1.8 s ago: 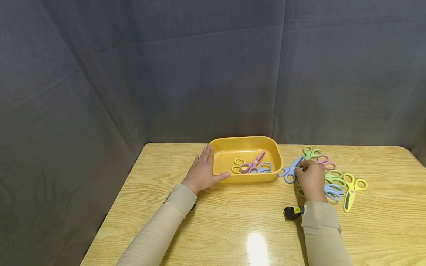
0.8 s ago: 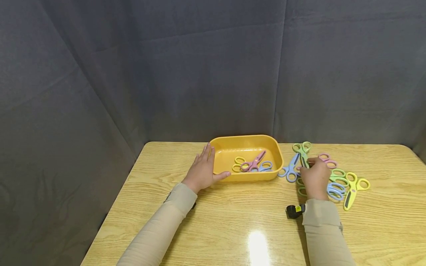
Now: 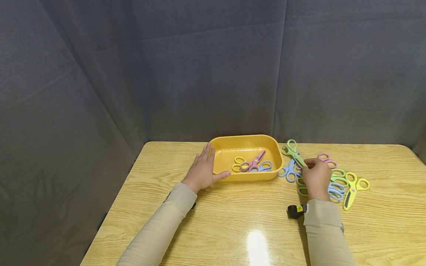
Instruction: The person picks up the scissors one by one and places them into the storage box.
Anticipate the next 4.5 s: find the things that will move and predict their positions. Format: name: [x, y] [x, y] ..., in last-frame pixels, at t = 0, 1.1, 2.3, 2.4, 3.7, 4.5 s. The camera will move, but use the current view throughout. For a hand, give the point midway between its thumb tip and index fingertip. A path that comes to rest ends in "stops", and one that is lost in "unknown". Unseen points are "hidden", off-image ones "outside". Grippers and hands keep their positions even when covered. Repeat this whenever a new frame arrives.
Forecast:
green scissors: [296, 155] [297, 153] [282, 141] [280, 141] [256, 155] [250, 159]
right hand: [302, 162] [304, 159] [292, 148] [291, 148] [270, 157] [262, 160]

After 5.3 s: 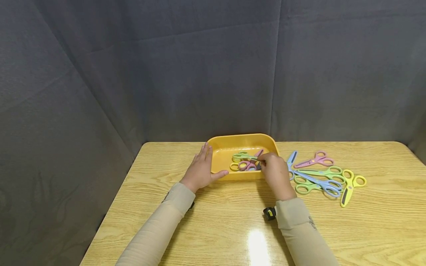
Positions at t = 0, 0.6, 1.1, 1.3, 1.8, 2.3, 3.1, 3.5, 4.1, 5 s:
right hand: [259, 158] [259, 162] [257, 160] [257, 160] [256, 159] [257, 158] [269, 151] [279, 152] [276, 161] [275, 168]

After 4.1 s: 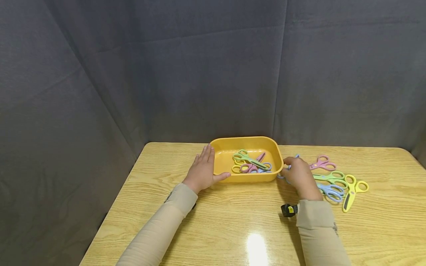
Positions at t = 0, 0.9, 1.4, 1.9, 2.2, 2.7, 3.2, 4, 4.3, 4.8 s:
blue scissors: [291, 167] [291, 165] [291, 166] [290, 166] [290, 166] [291, 165] [292, 165] [295, 164] [297, 162] [299, 159]
right hand: [278, 164] [276, 171] [276, 172] [275, 172] [275, 173] [275, 173] [275, 171] [280, 168] [281, 166] [282, 162]

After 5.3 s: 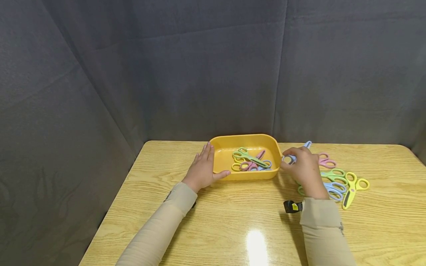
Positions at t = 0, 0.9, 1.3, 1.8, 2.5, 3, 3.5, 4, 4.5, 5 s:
blue scissors: [298, 153] [284, 150] [275, 152] [269, 152] [271, 153] [260, 153] [256, 157] [253, 160] [253, 159] [249, 155]
right hand: [279, 157] [267, 158] [259, 160] [253, 160] [253, 160] [246, 161] stops

